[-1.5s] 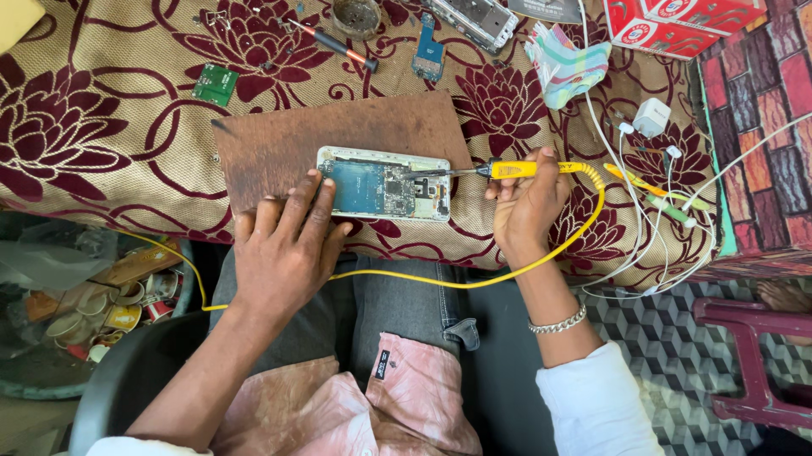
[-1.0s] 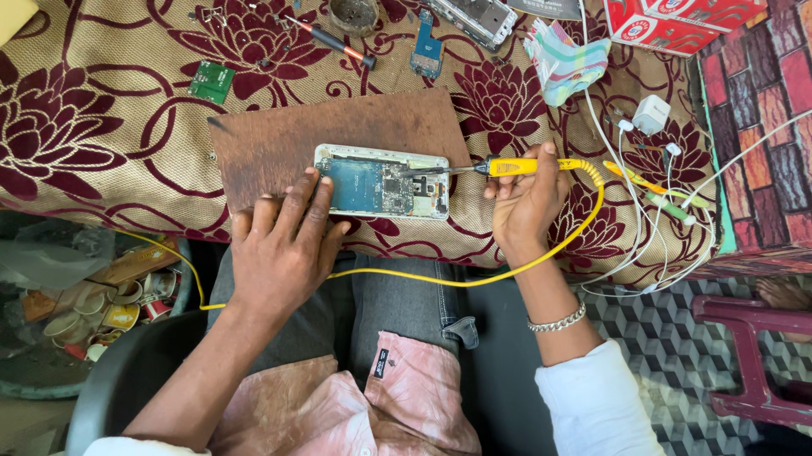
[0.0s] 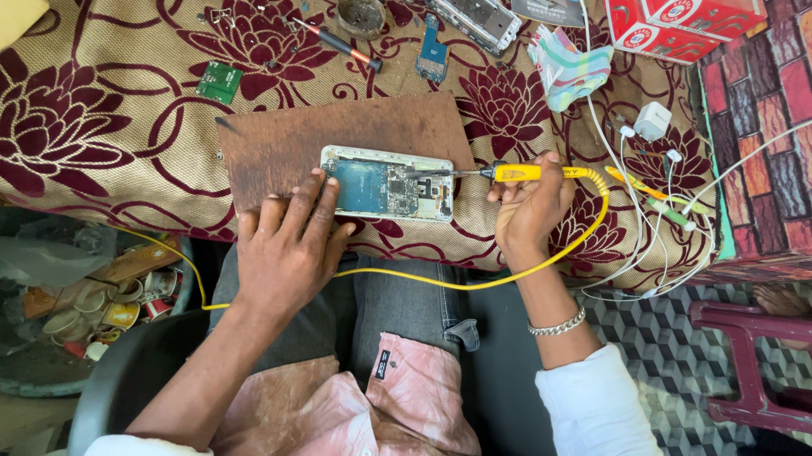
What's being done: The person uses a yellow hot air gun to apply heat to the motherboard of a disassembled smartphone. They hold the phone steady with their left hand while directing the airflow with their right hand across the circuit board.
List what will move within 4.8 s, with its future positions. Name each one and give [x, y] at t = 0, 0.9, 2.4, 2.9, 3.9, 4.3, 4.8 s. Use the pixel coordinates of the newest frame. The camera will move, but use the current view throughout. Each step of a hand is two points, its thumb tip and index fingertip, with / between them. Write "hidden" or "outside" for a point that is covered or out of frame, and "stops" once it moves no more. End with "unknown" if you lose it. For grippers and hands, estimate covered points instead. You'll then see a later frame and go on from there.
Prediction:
yellow corded soldering iron: [514, 174] [513, 171] [503, 177] [503, 176] [499, 180] stops
left hand: [348, 225]/[328, 180] [348, 226]/[328, 181] [461, 292]/[463, 250] [447, 299]/[447, 256] [369, 245]/[348, 177] [355, 239]/[343, 176] [361, 241]/[345, 180]
right hand: [556, 155]/[538, 162] [557, 149]/[533, 161] [547, 158]/[521, 169] [544, 159]/[521, 172] [542, 162]/[517, 173] [523, 174]/[519, 177] [528, 175]/[523, 178]

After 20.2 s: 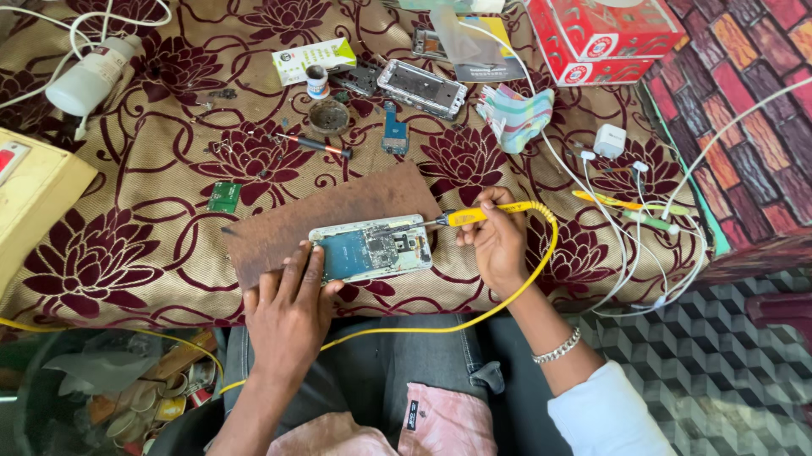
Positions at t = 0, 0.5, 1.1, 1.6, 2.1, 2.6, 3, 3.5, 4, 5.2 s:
right hand: [488, 203]/[481, 201] [508, 191]/[484, 201] [505, 192]/[484, 204] [504, 190]/[484, 203] [500, 193]/[486, 206] [493, 199]/[488, 206] [495, 203]/[490, 204] [497, 199]/[491, 201] [497, 194]/[491, 206] [492, 199]/[485, 202]

